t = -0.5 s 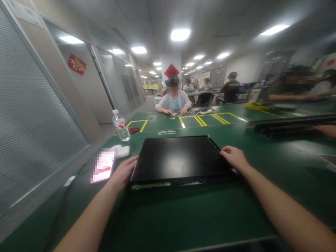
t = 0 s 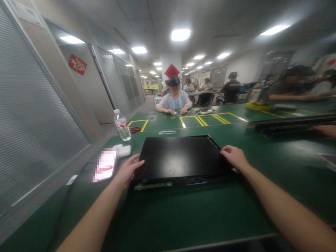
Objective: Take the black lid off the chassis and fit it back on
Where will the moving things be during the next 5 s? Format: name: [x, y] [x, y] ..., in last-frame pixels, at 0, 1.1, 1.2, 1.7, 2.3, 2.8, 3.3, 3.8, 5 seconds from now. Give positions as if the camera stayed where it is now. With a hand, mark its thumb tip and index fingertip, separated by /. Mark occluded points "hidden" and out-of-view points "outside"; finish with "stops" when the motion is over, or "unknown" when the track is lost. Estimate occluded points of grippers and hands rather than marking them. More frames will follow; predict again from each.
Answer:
flat black lid panel: [180, 157] [179, 149] [180, 149] [190, 146] [230, 134] [247, 136] [246, 137] [244, 138] [197, 143]
left hand: [145, 163]/[143, 155] [141, 158]/[139, 148] [141, 157]/[139, 148] [142, 154]/[142, 149] [139, 169]/[139, 165] [140, 169]/[142, 164] [140, 169]/[142, 164] [140, 169]/[143, 165] [138, 155]/[141, 155]
right hand: [223, 152]/[222, 154] [222, 147]/[220, 147] [223, 146]/[221, 146] [230, 141]/[224, 143] [256, 138]/[261, 139] [267, 142]/[275, 142] [261, 145]/[268, 145] [257, 149]/[265, 149] [237, 141]/[237, 139]

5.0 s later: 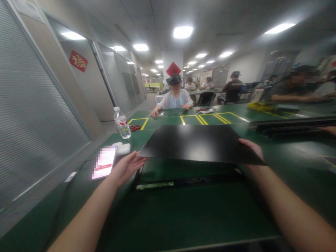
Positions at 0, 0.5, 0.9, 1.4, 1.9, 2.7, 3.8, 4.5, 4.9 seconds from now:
flat black lid panel: [197, 142] [176, 149] [173, 148] [176, 150] [179, 151] [182, 154] stops
left hand: [137, 153]/[140, 153] [130, 154]/[131, 148] [132, 154]/[137, 146] [139, 156]/[140, 148] [142, 157]/[143, 151] [145, 160]/[148, 154] stops
right hand: [239, 142]/[239, 139] [221, 148]/[217, 146] [224, 144]/[221, 143] [226, 143]/[221, 142] [227, 141]/[222, 144] [223, 144]/[220, 147] [223, 145]/[222, 148] stops

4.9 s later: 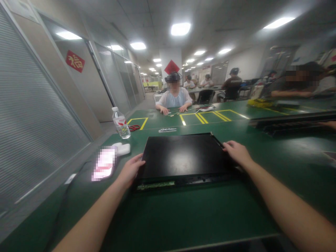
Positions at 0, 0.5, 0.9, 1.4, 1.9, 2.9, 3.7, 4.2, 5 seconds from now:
left hand: [146, 163]/[146, 153] [147, 159]/[145, 153] [147, 163]/[147, 158] [147, 164]/[148, 160] [147, 164]/[146, 160] [147, 165]/[148, 161] [148, 165]/[147, 157] [141, 164]/[140, 163] [141, 162]/[141, 160]
right hand: [224, 144]/[223, 147] [225, 145]/[224, 147] [226, 146]/[224, 147] [225, 146]/[224, 148] [226, 147]/[224, 149] [227, 154]/[224, 149] [231, 156]/[223, 150] stops

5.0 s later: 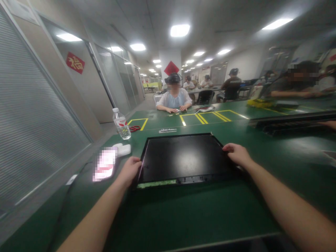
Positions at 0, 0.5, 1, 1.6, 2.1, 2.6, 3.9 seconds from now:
flat black lid panel: [183, 156] [182, 155] [181, 154] [181, 154] [180, 155] [182, 155] [181, 149]
left hand: [142, 163]/[141, 160] [142, 162]/[141, 156] [144, 160]/[140, 152] [145, 160]/[146, 154] [144, 163]/[147, 154] [146, 160]/[147, 156] [148, 158]/[146, 146]
right hand: [232, 156]/[223, 151] [231, 156]/[223, 151] [231, 156]/[223, 151] [231, 156]/[223, 151] [230, 156]/[223, 151] [225, 153]/[223, 152] [226, 148]/[225, 146]

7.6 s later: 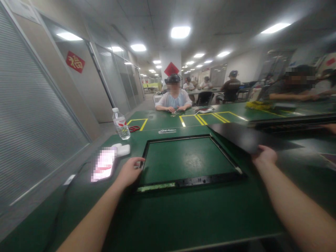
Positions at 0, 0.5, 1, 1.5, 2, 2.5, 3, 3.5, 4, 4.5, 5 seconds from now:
flat black lid panel: [246, 137] [221, 140] [191, 144] [178, 147] [175, 150] [179, 153] [180, 155] [183, 155] stops
left hand: [139, 170]/[144, 162] [143, 164]/[143, 159] [139, 157]/[143, 151] [132, 160]/[135, 149] [133, 164]/[132, 153] [138, 168]/[137, 157] [141, 170]/[140, 160] [147, 170]/[145, 160] [147, 171]/[147, 161] [150, 169]/[148, 160] [150, 168]/[147, 159]

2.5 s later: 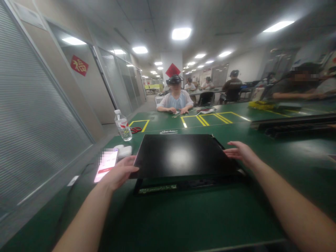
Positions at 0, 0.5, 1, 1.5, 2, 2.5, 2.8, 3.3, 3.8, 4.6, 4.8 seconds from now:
flat black lid panel: [180, 154] [182, 156] [185, 157] stops
left hand: [140, 169]/[138, 159] [143, 171]/[142, 161] [148, 171]/[147, 161] [149, 172]/[149, 162] [152, 170]/[149, 161] [152, 169]/[149, 161] [150, 165]/[147, 159] [149, 169]/[148, 166] stops
right hand: [228, 144]/[227, 144] [227, 143]/[227, 145] [227, 144]/[227, 146] [224, 144]/[224, 148] [222, 145]/[224, 149] [221, 145]/[224, 149] [221, 146]/[223, 148] [223, 145]/[224, 148] [222, 145]/[224, 149] stops

